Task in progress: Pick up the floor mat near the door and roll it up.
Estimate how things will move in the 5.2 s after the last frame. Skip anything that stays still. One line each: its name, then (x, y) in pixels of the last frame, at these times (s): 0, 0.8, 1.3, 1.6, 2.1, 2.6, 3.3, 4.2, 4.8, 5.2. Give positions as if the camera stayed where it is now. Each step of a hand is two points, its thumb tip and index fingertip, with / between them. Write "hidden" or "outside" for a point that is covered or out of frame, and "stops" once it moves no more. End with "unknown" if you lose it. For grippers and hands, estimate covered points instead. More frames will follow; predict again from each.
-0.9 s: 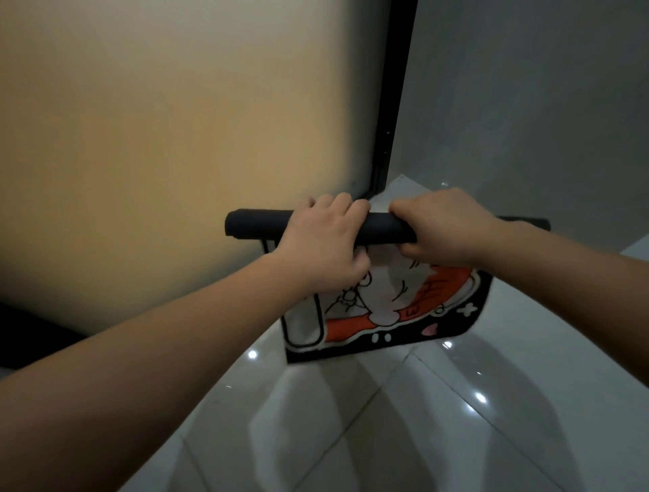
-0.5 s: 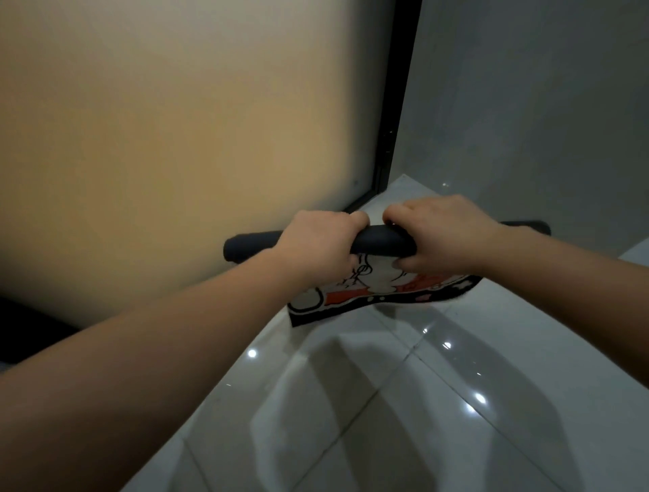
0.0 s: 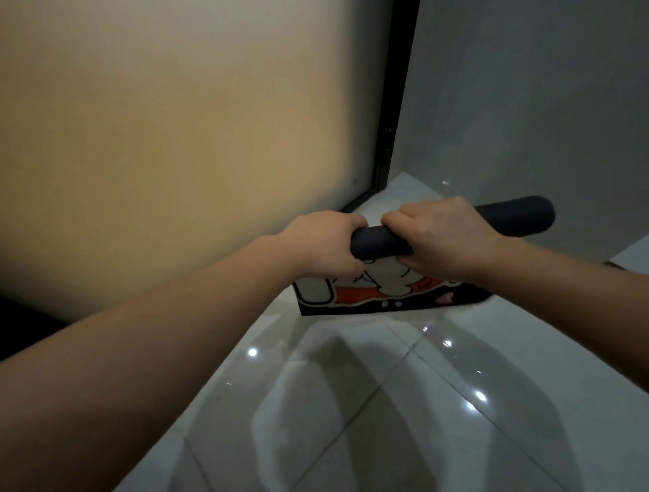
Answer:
black-backed cartoon floor mat: (381, 244) (374, 250) (373, 249) (374, 253) (373, 254) (375, 257) (378, 250) (389, 268) (359, 262) (224, 349)
left hand: (362, 262)/(365, 240) (349, 254)/(355, 235) (366, 268)/(357, 246) (357, 260)/(361, 230) (351, 268)/(352, 248) (357, 284)/(362, 252) (377, 283)/(372, 249) (415, 293)/(388, 260) (375, 281)/(360, 254) (232, 388)/(225, 343)
right hand: (401, 250)/(400, 230) (392, 267)/(385, 239) (400, 255)/(394, 231) (394, 273)/(390, 251) (390, 267)/(380, 236) (406, 255)/(398, 235) (409, 238)/(394, 224) (343, 160)/(374, 190) (397, 227)/(394, 203) (280, 319)/(261, 306)

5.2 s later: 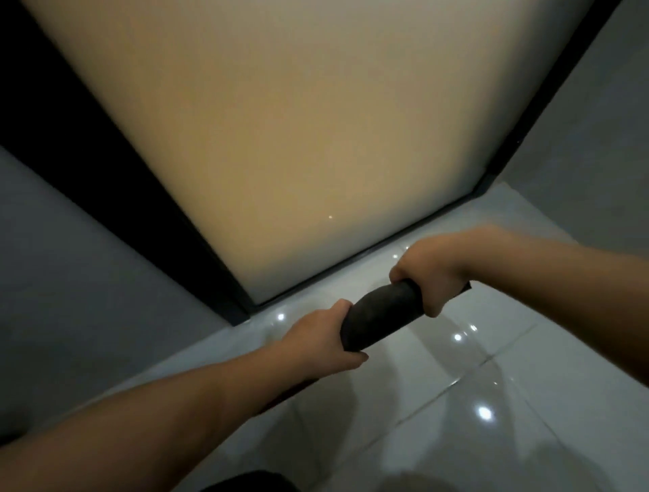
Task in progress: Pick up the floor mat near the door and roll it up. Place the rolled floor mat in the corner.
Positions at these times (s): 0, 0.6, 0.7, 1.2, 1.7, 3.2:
black-backed cartoon floor mat: (363, 325) (231, 396) (190, 431) outside outside outside
left hand: (365, 358)/(355, 317) (244, 410)/(229, 386) (202, 440)/(186, 412) outside outside outside
right hand: (426, 313)/(406, 297) (272, 358)/(294, 365) (259, 371)/(274, 388) (113, 488)/(107, 489) outside outside

